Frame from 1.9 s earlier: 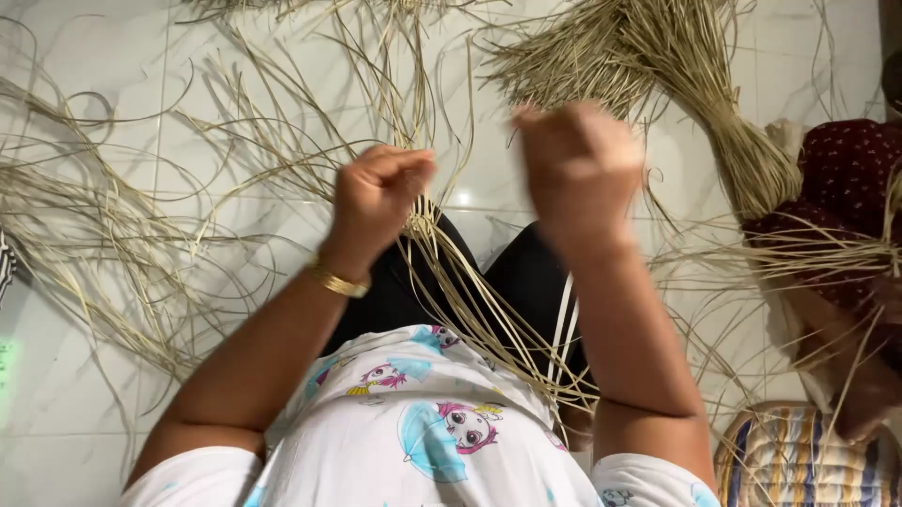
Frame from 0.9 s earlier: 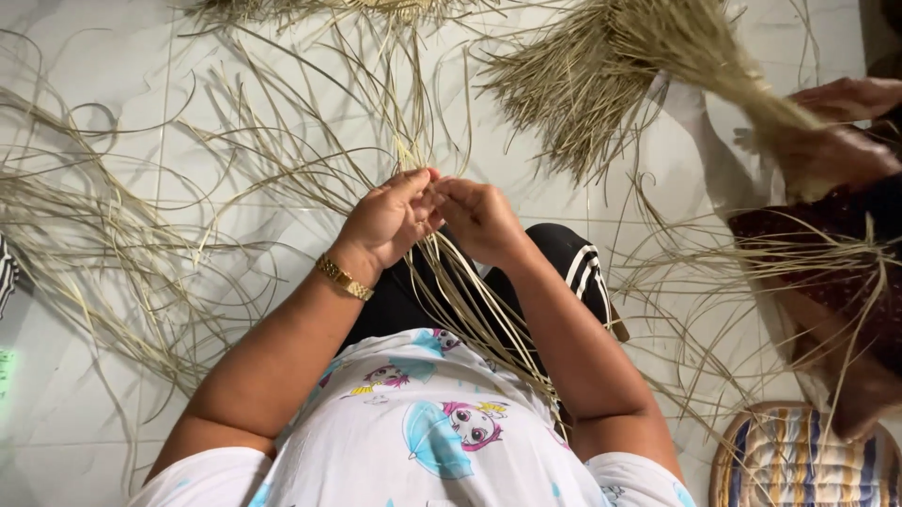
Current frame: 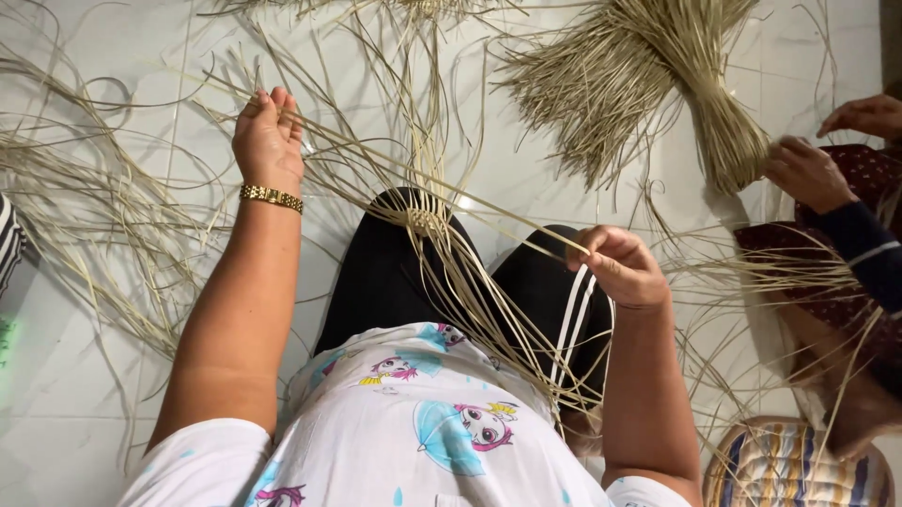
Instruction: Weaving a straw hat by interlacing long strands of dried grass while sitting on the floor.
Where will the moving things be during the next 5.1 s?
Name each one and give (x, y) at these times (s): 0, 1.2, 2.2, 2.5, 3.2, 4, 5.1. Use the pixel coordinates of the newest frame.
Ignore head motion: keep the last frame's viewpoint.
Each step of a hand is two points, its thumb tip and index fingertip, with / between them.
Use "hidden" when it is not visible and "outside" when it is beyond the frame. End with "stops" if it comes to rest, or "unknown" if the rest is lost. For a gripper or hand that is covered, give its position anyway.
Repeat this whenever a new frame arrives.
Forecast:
partly woven straw hat piece: (426, 223) (422, 223) (425, 246) (436, 250) (424, 256) (417, 262) (412, 258)
single dried grass strand: (430, 184) (423, 214) (546, 255) (481, 246) (541, 248) (531, 238) hidden
left hand: (268, 94)/(266, 93) (406, 211)/(402, 217) (407, 239)/(400, 247) (415, 240)/(415, 241) (410, 250)/(409, 250) (411, 256)/(410, 256) (408, 255)/(409, 258)
right hand: (590, 259)/(584, 263) (433, 217)/(437, 222) (680, 272)/(710, 272) (524, 221)/(526, 224) (430, 268)/(435, 247) (410, 280)/(422, 249) (412, 257)/(408, 258)

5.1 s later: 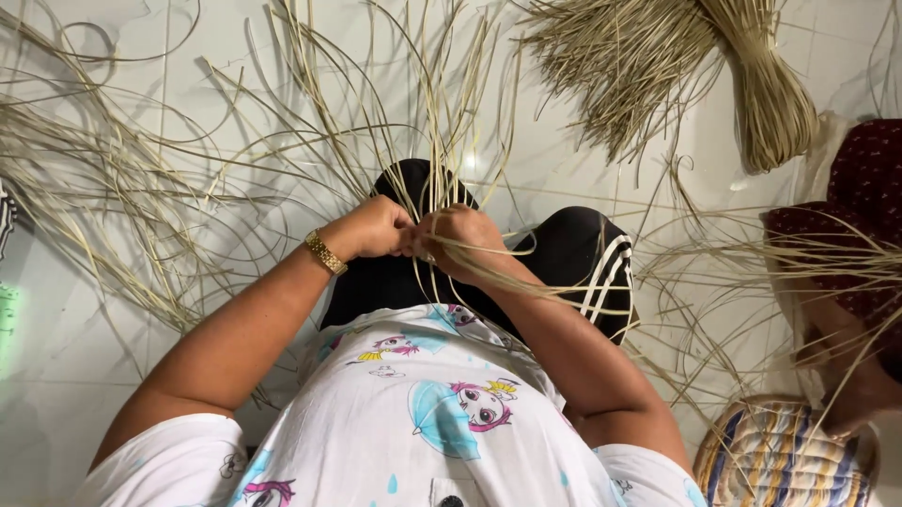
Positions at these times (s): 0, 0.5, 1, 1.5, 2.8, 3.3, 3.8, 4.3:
partly woven straw hat piece: (421, 241) (427, 226) stops
left hand: (418, 238)/(418, 240) (419, 218)/(415, 222) (418, 221)/(422, 220) (422, 219)/(424, 219) (433, 224)/(429, 224) (426, 208)/(421, 219) stops
right hand: (422, 241)/(417, 242) (432, 203)/(422, 206) (427, 208)/(422, 207) (433, 206)/(429, 208) (438, 213)/(450, 215) (431, 235)/(430, 228) (445, 226)/(449, 229) (435, 221)/(436, 219)

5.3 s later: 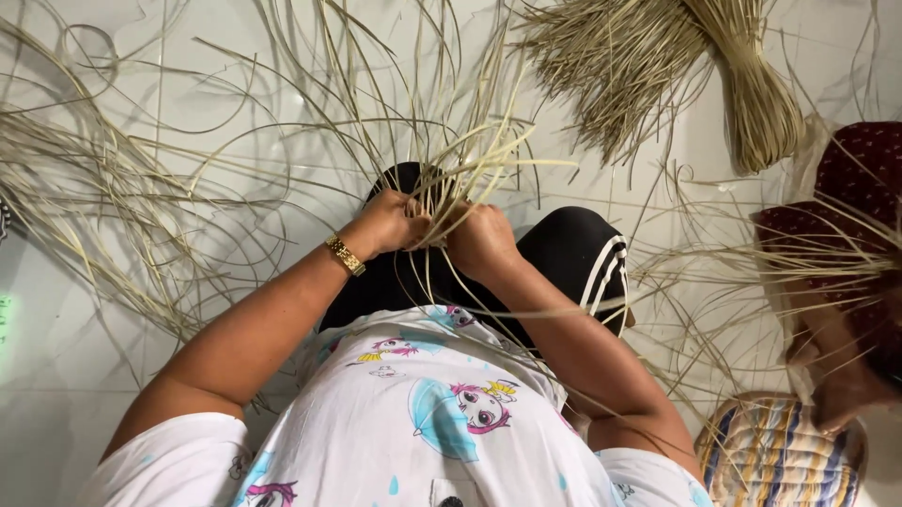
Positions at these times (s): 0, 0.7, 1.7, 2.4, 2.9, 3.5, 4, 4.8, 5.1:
partly woven straw hat piece: (433, 230) (436, 222) (435, 217) (452, 243) (450, 241) (441, 230) (440, 221) (431, 234) (432, 237)
left hand: (432, 221)/(418, 233) (448, 210)/(427, 215) (443, 213)/(423, 212) (381, 109)/(366, 131) (428, 244)/(429, 244) (415, 229)/(420, 230) (406, 192)/(414, 211) (418, 230)/(412, 234) (414, 235)/(410, 235)
right hand: (446, 230)/(452, 231) (466, 222)/(471, 225) (422, 214)/(432, 223) (669, 471)/(683, 439) (517, 175)/(499, 224) (422, 264)/(420, 257) (433, 234)/(420, 248) (417, 256)/(413, 275) (419, 255)/(411, 275)

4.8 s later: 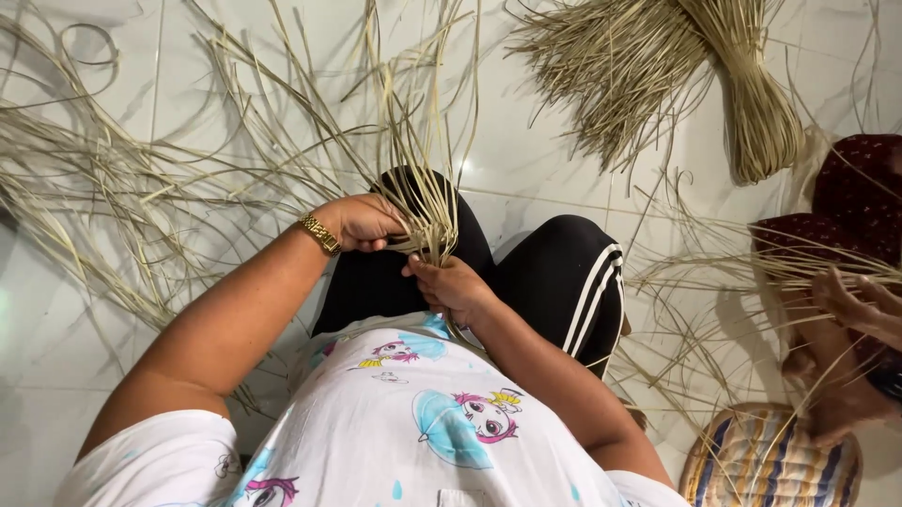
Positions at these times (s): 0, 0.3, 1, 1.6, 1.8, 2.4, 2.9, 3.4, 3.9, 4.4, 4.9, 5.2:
partly woven straw hat piece: (427, 235) (428, 238) (425, 221) (415, 224) (414, 222) (415, 228) (416, 231) (422, 229) (425, 209) (430, 233) (431, 239) (420, 238)
left hand: (414, 230)/(408, 234) (409, 236)/(405, 235) (402, 213)/(404, 207) (408, 213)/(409, 208) (401, 218)/(403, 213) (405, 216)/(408, 220) (405, 215)/(405, 219) (413, 217)/(416, 220) (396, 198)/(399, 202) (410, 216)/(409, 219) (430, 222)/(418, 228) (429, 215)/(404, 220)
right hand: (412, 257)/(407, 276) (414, 256)/(405, 277) (432, 235)/(474, 250) (404, 221)/(404, 214) (404, 208)/(403, 204) (410, 200)/(414, 200) (405, 250)/(399, 240) (381, 256)/(460, 170) (453, 259)/(461, 249) (590, 441)/(596, 471) (522, 234)/(512, 243) (433, 245)/(425, 256)

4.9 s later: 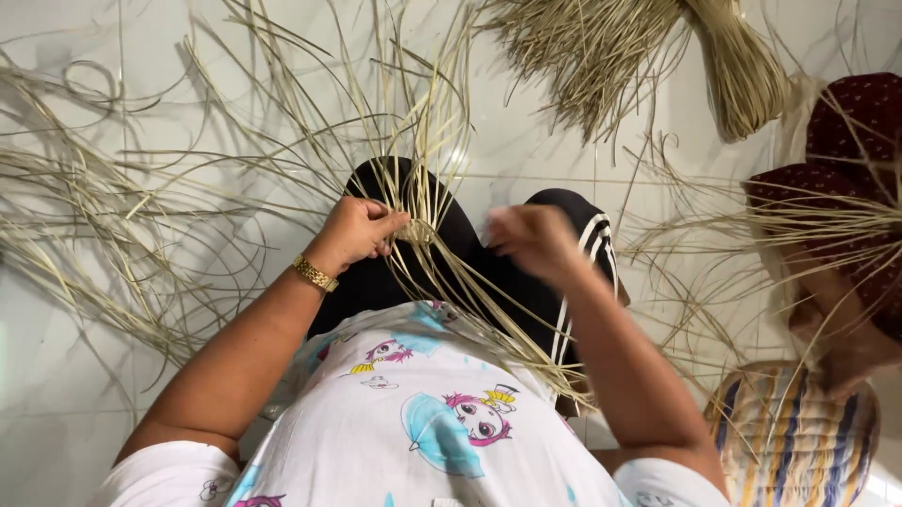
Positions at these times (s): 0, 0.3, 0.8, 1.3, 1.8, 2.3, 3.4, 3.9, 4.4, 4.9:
partly woven straw hat piece: (414, 231) (401, 231) (409, 232) (415, 224) (401, 225) (460, 258) (469, 249) (470, 259) stops
left hand: (407, 213)/(397, 221) (404, 206)/(380, 213) (415, 208)/(396, 224) (427, 196)/(409, 216) (355, 193)/(385, 255) (492, 137)/(482, 156) (446, 236)/(447, 236) (443, 239)/(448, 237) (404, 200)/(412, 193) (394, 186)/(396, 182)
right hand: (502, 215)/(493, 226) (412, 235)/(406, 247) (405, 253)/(418, 266) (375, 272)/(390, 272) (390, 280)/(389, 288) (439, 312)/(444, 323) (529, 404)/(534, 408) (627, 320)/(633, 322) (602, 327)/(613, 333) (602, 322)/(616, 334)

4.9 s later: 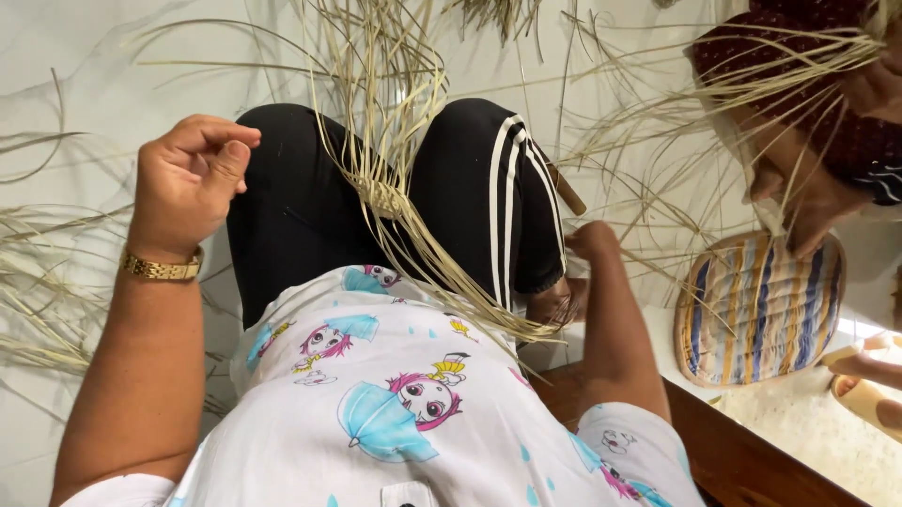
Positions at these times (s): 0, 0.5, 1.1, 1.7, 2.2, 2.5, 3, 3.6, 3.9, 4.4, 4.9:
single dried grass strand: hidden (611, 218) (485, 155) (366, 194) (383, 107) (417, 48) (333, 106) (279, 122) (273, 118) (351, 138) (416, 154)
left hand: (248, 141)/(253, 136) (209, 136)/(216, 135) (476, 147)/(439, 172) outside (314, 64)/(330, 68) (118, 79)/(133, 75) (324, 81)/(334, 76) (22, 37)/(2, 52) outside outside (413, 159)/(398, 165)
right hand: (560, 239)/(577, 247) (627, 226)/(623, 226) (495, 158)/(491, 161) (675, 99)/(669, 98) (465, 19)/(462, 34) (853, 39)/(855, 10) (333, 119)/(317, 110) (492, 192)/(492, 194) (521, 187)/(519, 186) (758, 106)/(814, 95) (412, 181)/(423, 185)

